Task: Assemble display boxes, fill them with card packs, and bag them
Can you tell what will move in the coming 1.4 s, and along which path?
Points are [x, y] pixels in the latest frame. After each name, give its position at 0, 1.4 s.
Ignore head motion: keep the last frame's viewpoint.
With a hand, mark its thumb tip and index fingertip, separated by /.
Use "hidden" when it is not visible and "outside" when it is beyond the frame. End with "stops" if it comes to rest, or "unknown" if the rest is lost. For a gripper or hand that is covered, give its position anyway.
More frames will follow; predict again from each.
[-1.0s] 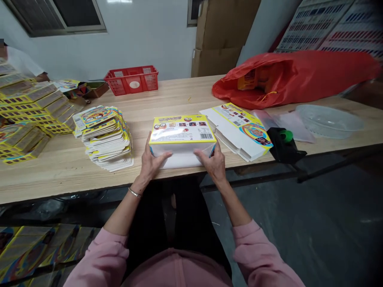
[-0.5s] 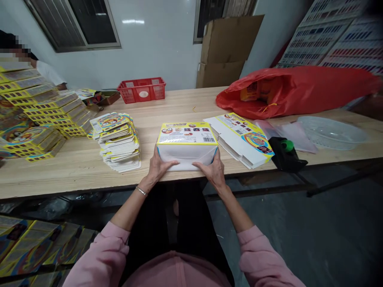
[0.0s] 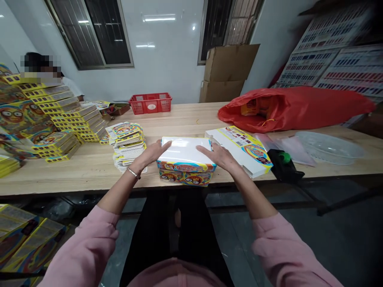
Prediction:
left hand: [172, 141]/[164, 141] [183, 134]/[183, 135]
right hand: [198, 148]/[208, 147] [176, 163]/[175, 149]

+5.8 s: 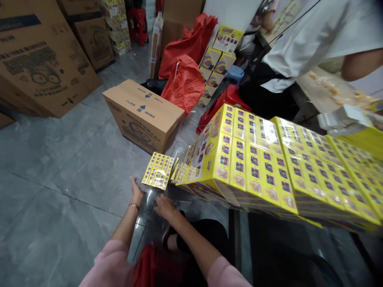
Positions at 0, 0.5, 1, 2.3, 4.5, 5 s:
clear plastic bag: [145, 217] [164, 209] hidden hidden hidden hidden
right hand: [157, 208]/[155, 203] [175, 248]/[173, 232] unknown

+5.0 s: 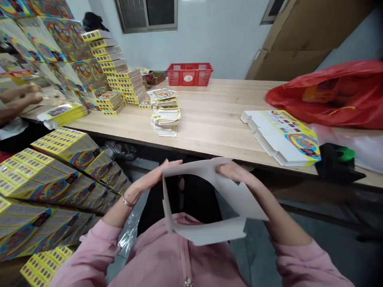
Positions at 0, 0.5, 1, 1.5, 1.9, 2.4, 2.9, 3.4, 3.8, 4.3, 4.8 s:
folding display box with white interior: [206, 199] [208, 203] [196, 194] [188, 196] [186, 195] [183, 187] [180, 191] [181, 185] [182, 181] [174, 175] [167, 182]
left hand: [171, 160]/[183, 162] [198, 192]/[198, 164] [191, 174]/[193, 164] [190, 169]/[191, 164] [155, 190]/[155, 168] [151, 182]/[158, 171] [167, 186]/[155, 168] [160, 181]/[158, 173] [141, 185]/[155, 177] [161, 182]/[154, 176] [161, 182]/[141, 177]
right hand: [215, 164]/[213, 169] [210, 167]/[207, 165] [219, 171]/[209, 160] [206, 180]/[204, 164] [203, 182]/[205, 166] [202, 182]/[210, 167] [194, 189]/[205, 171] [197, 184]/[211, 171] [197, 182]/[215, 171] [187, 180]/[200, 160] [182, 188]/[189, 176]

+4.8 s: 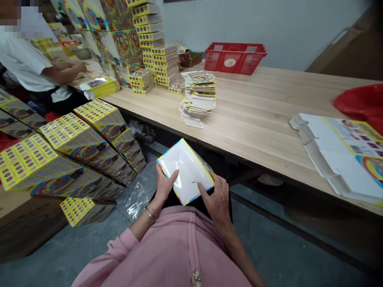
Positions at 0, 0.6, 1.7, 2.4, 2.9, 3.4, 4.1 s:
folding display box with white interior: [185, 171] [190, 179] [236, 159] [236, 127] [235, 130] [234, 131] [239, 132]
left hand: [178, 170]/[159, 159] [185, 176]/[166, 158] [238, 223]/[262, 190] [236, 129]/[242, 125] [226, 128]/[227, 132] [226, 131]/[224, 135] [236, 138]/[237, 132]
right hand: [201, 182]/[210, 172] [200, 184]/[206, 175] [227, 186]/[231, 170] [273, 146]/[269, 136] [240, 135]/[235, 129] [244, 134]/[235, 134] [240, 141]/[239, 137]

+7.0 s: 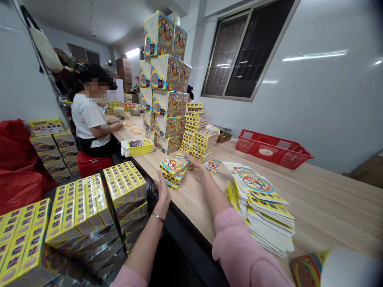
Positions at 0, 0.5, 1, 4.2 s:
stack of yellow card packs: [174, 169] [173, 175] [212, 205] outside
right hand: [183, 152]/[183, 156] [181, 167]/[179, 170] [238, 251]/[221, 204] outside

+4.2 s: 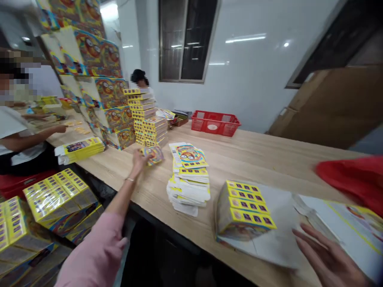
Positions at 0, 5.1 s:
stack of yellow card packs: [138, 97] [126, 181]
left hand: [152, 154]/[142, 150] [97, 166]/[118, 164]
right hand: [296, 239]/[297, 225] [141, 178]/[141, 174]

